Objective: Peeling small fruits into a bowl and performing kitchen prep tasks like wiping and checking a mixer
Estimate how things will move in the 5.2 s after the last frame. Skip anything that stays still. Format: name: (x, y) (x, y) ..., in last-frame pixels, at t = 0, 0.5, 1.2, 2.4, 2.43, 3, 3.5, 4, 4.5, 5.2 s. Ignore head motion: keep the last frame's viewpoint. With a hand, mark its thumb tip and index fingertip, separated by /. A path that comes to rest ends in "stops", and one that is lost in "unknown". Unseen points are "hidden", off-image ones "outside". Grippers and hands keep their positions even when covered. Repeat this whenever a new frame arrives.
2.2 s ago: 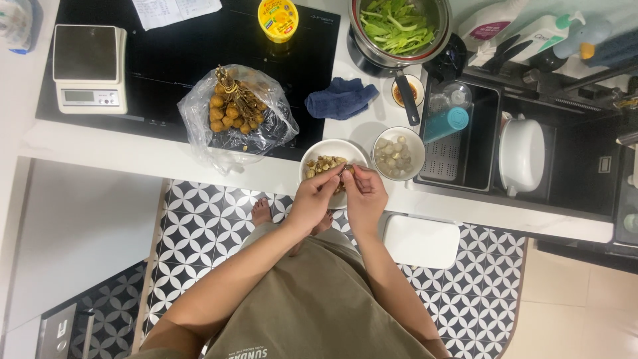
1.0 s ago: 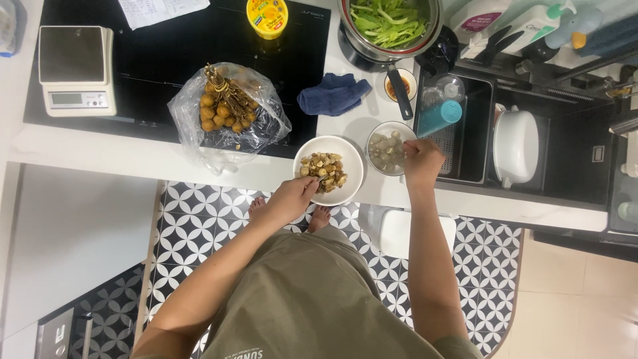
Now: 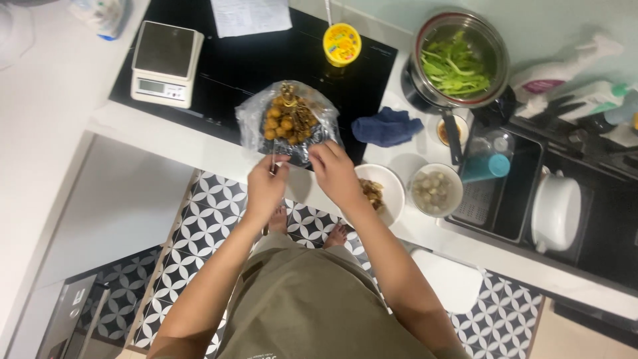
small metal knife: (273, 164) (251, 164) (300, 184) (397, 209) stops
left hand: (285, 167)/(290, 159) (262, 168)/(266, 163) (314, 201)/(300, 187) (397, 217)/(407, 194) (396, 216)/(407, 195) (384, 216)/(398, 202) (385, 213)/(399, 197) (374, 189)/(381, 174) (382, 214)/(400, 199) (390, 210)/(409, 199)
right hand: (307, 155)/(307, 153) (285, 118)/(288, 110) (282, 119)/(286, 104) (397, 207)/(403, 195) (397, 208)/(403, 195) (396, 211)/(403, 199) (395, 207)/(403, 197) (390, 210)/(396, 203) (404, 209)/(399, 198) (405, 204)/(393, 201)

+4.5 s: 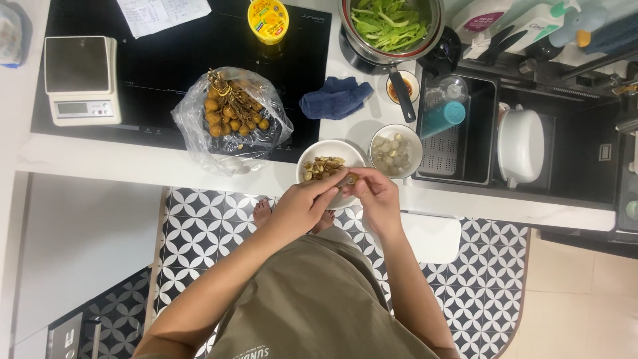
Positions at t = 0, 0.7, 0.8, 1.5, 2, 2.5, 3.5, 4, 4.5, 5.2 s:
small metal knife: (339, 185) (342, 185) (342, 185) (341, 183) (324, 171) (341, 180) (335, 173) (346, 176) (342, 175) (340, 178)
left hand: (332, 190)/(347, 171) (338, 185)/(354, 169) (340, 182)/(354, 166) (332, 187)/(347, 168) (323, 171)/(331, 157) (337, 182)/(350, 164) (332, 174)/(337, 161) (341, 182)/(351, 162) stops
right hand: (357, 180)/(352, 169) (358, 174)/(347, 174) (357, 173)/(346, 172) (348, 181)/(350, 168) (343, 183)/(347, 168) (354, 176)/(353, 168) (358, 175)/(360, 162) (357, 176)/(364, 169) (351, 176)/(363, 170) (359, 178)/(357, 165)

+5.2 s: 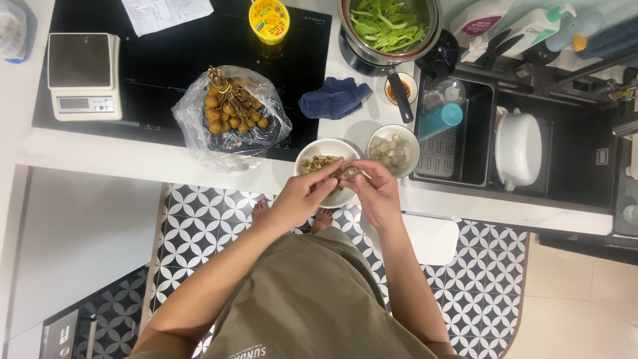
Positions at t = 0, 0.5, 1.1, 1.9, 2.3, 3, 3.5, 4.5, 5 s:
small metal knife: (337, 174) (344, 175) (330, 169) (310, 172) (277, 168) (238, 170) (323, 173) (344, 180) (338, 170)
longan fruit: (351, 173) (351, 172) (349, 178) (390, 145) hidden hidden hidden hidden hidden
longan fruit: (263, 123) (263, 123) (263, 123) (263, 123) (263, 123) (260, 144) (340, 165) (356, 173) (350, 169)
left hand: (334, 178)/(343, 158) (339, 180)/(350, 161) (329, 174)/(340, 161) (313, 176)/(306, 176) (286, 162)/(284, 178) (229, 164)/(250, 182) (322, 186)/(332, 156) (333, 191)/(348, 171) (331, 175)/(345, 157)
right hand: (357, 175)/(354, 162) (356, 174)/(356, 165) (353, 175)/(350, 168) (389, 144)/(389, 147) (302, 165)/(302, 156) (264, 138)/(255, 136) (335, 174)/(338, 153) (354, 178)/(357, 161) (347, 174)/(354, 159)

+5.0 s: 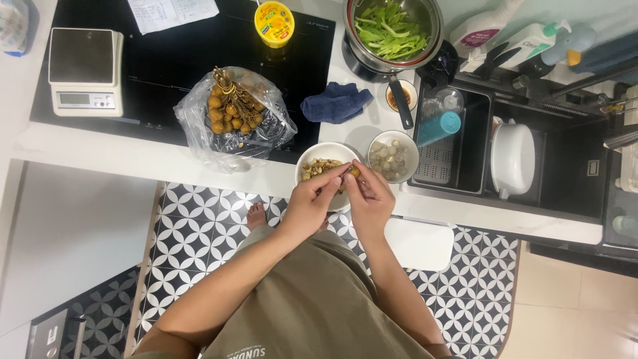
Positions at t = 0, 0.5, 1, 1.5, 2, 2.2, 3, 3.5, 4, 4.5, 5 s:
small metal knife: (345, 173) (342, 178) (343, 176) (329, 170) (339, 175) (342, 175) (320, 175) (345, 178) (342, 174) (323, 164) (337, 176)
left hand: (338, 177)/(352, 160) (337, 184)/(349, 164) (338, 184)/(352, 165) (328, 168)/(334, 155) (337, 183)/(345, 162) (336, 179)/(347, 163) (322, 181)/(321, 168) (339, 182)/(345, 167) (336, 180)/(346, 163) (320, 166)/(328, 148) (334, 180)/(343, 162)
right hand: (351, 177)/(359, 163) (350, 181)/(357, 165) (346, 179)/(355, 164) (342, 174)/(346, 163) (355, 173)/(351, 163) (353, 174)/(350, 164) (363, 171)/(363, 159) (350, 175)/(361, 163) (341, 174)/(364, 167) (349, 177)/(347, 164) (347, 180)/(350, 165)

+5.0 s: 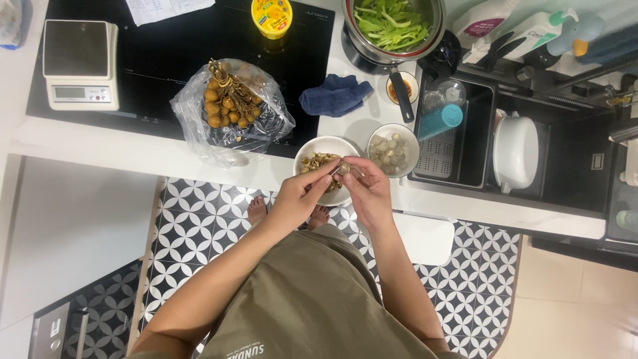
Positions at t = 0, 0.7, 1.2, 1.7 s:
small metal knife: (334, 171) (326, 171) (313, 173) (315, 167)
longan fruit: (344, 169) (353, 172) (398, 148) (398, 146)
left hand: (331, 175)/(340, 157) (327, 173)/(338, 161) (317, 178)/(310, 170) (308, 177)/(305, 173)
right hand: (345, 175)/(348, 160) (358, 177)/(354, 161) (397, 145)/(402, 141) (406, 145)/(400, 144)

